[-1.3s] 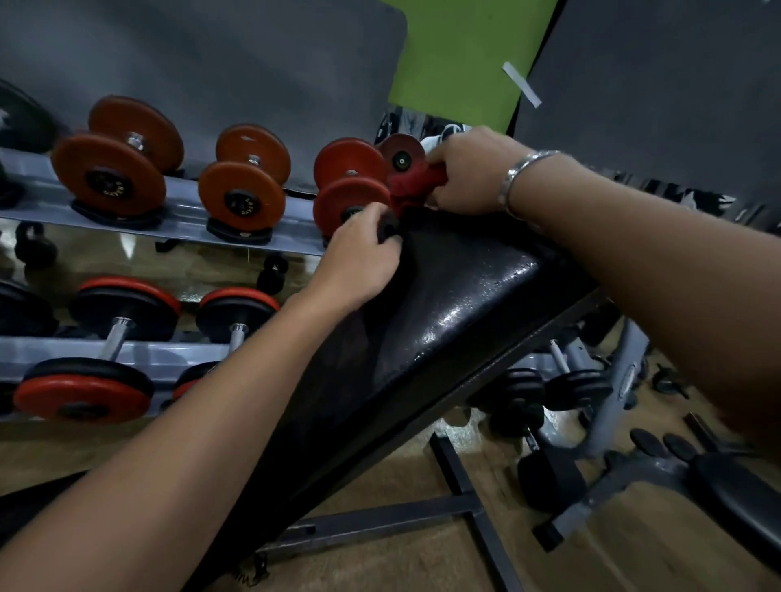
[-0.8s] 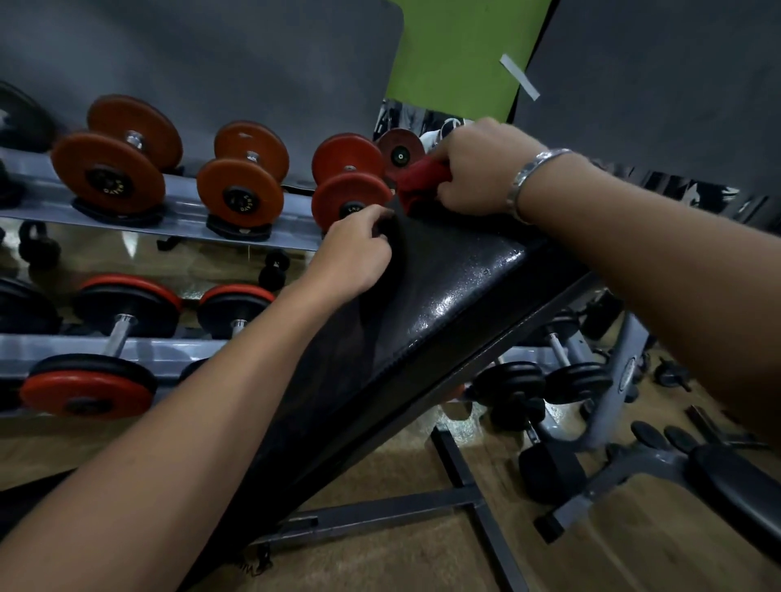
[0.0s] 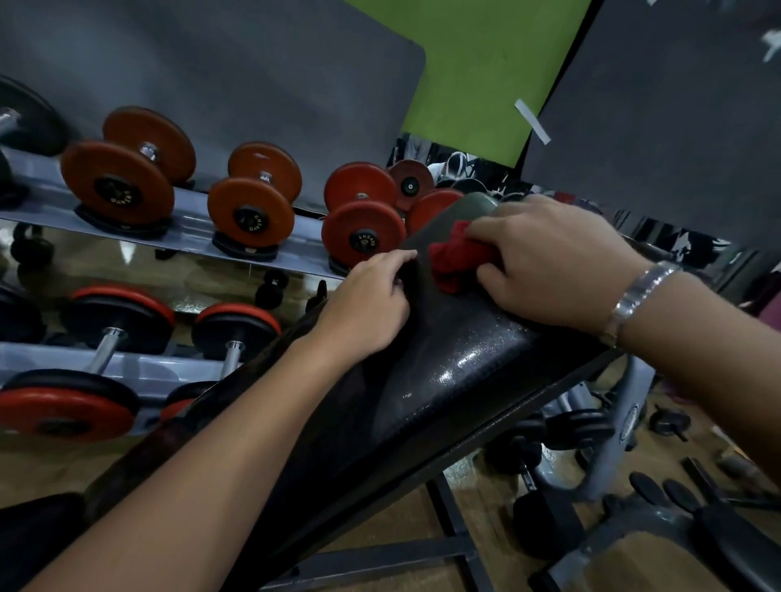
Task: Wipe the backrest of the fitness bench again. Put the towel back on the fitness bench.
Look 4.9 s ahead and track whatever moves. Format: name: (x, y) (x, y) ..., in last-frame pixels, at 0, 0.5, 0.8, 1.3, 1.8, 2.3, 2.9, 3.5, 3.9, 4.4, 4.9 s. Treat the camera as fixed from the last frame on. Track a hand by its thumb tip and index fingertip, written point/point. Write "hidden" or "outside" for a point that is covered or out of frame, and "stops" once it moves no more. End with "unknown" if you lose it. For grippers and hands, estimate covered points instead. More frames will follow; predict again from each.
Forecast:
red towel: (464, 255) (467, 285) (467, 294) (462, 312) (473, 329) (472, 292) (366, 427) outside outside outside outside
left hand: (393, 282)/(413, 248) (393, 281)/(412, 246) (394, 280)/(413, 244) (395, 280)/(413, 246) (394, 280)/(413, 246) (374, 292)/(405, 257) (234, 371)/(277, 332) outside outside outside outside
right hand: (476, 260)/(462, 243) (494, 306)/(464, 287) (484, 310)/(462, 293) (483, 351)/(457, 318) (495, 380)/(459, 343) (497, 305)/(472, 295) (370, 502)/(346, 457) outside outside outside outside

